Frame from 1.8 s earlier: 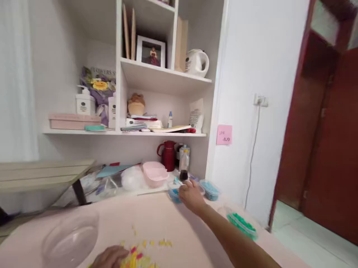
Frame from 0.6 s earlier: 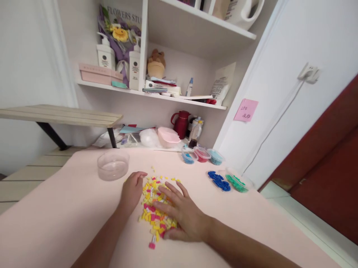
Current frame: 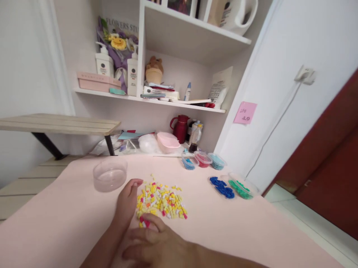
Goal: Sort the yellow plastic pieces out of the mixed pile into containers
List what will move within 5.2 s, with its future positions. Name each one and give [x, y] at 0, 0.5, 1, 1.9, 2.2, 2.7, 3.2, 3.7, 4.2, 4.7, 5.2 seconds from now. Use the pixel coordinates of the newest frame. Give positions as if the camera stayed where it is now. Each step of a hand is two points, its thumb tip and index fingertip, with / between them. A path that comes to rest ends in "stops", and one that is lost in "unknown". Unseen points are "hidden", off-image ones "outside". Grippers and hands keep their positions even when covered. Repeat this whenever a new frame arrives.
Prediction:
clear round plastic container: [110, 175] [110, 175] [110, 175] [129, 158] [178, 152] [173, 162] [177, 165] stops
left hand: [138, 185]/[143, 184] [142, 185]/[146, 181] [138, 185]/[145, 182] [140, 188]/[146, 188] [141, 188]/[147, 188] stops
right hand: outside [181, 186]/[181, 178] [155, 176]/[154, 171] [135, 171]/[134, 172] [180, 161]/[178, 162] [173, 167]/[171, 169] [184, 172]/[180, 162] [176, 178]/[173, 164] [175, 187]/[171, 187] [173, 193]/[167, 189] [173, 194]/[168, 189]

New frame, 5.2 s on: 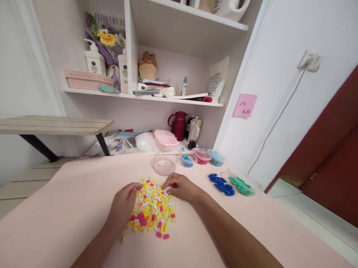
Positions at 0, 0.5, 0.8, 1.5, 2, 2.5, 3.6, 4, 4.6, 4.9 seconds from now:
right hand: [167, 193]/[162, 189] [166, 188]/[162, 188] [165, 187]/[162, 188] [173, 162]/[168, 152] [182, 174]/[176, 168] [176, 204]/[169, 194] [181, 203]/[176, 203] [183, 189]/[178, 190] [176, 181]/[171, 181] [173, 195]/[166, 195]

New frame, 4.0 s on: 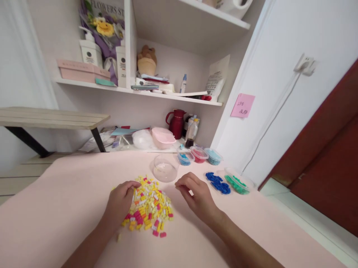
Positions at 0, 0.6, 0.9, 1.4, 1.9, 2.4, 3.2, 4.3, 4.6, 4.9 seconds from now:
left hand: [132, 189]/[140, 187] [133, 188]/[140, 187] [135, 187]/[140, 186] [134, 187]/[141, 186] [134, 188]/[140, 187] [133, 189]/[141, 188] [133, 187]/[139, 186] [82, 163]/[83, 159] [88, 182]/[89, 176] [88, 181]/[98, 173]
right hand: [182, 187]/[177, 188] [174, 179]/[169, 179] [171, 193]/[163, 192] [171, 205]/[164, 198] [170, 199]/[165, 198] [177, 203]/[173, 201] [195, 158]/[190, 155] [181, 181]/[176, 183] [182, 180]/[177, 181] [184, 178]/[179, 177]

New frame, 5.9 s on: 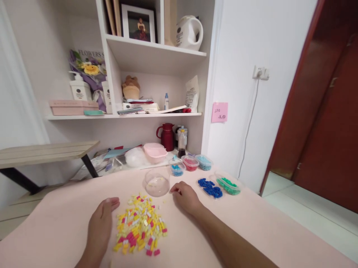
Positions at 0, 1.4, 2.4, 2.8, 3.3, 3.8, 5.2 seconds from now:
left hand: [109, 201]/[117, 202] [119, 201]/[123, 205] [122, 201]/[126, 206] stops
right hand: [177, 195]/[171, 194] [165, 207]/[160, 208] [173, 214]/[169, 213] [170, 218]/[163, 215] [166, 218]/[163, 219] [168, 178]/[166, 177] [169, 213]/[161, 211]

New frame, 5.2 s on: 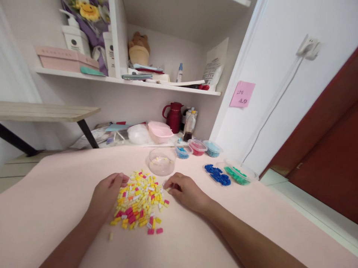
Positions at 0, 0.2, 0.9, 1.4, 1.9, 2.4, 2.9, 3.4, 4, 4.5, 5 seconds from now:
right hand: [173, 192]/[164, 189] [172, 191]/[163, 190] [173, 178]/[170, 180] [174, 151]/[173, 144] [164, 200]/[162, 200] [174, 210]/[168, 205] [172, 212]/[165, 204] [168, 213]/[165, 208] [179, 158]/[178, 150] [184, 171]/[180, 164] [183, 173]/[179, 170]

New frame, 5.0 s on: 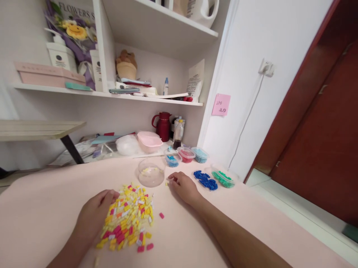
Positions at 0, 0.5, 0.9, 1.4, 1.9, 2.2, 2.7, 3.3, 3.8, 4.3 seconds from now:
right hand: [173, 183]/[169, 180] [167, 189]/[171, 188] [163, 170]/[163, 169] [156, 189]/[154, 190] [156, 224]/[152, 219] [157, 229]/[153, 225] [164, 227]/[159, 226] [161, 168]/[158, 166] [157, 197]/[149, 198] [143, 230]/[135, 230]

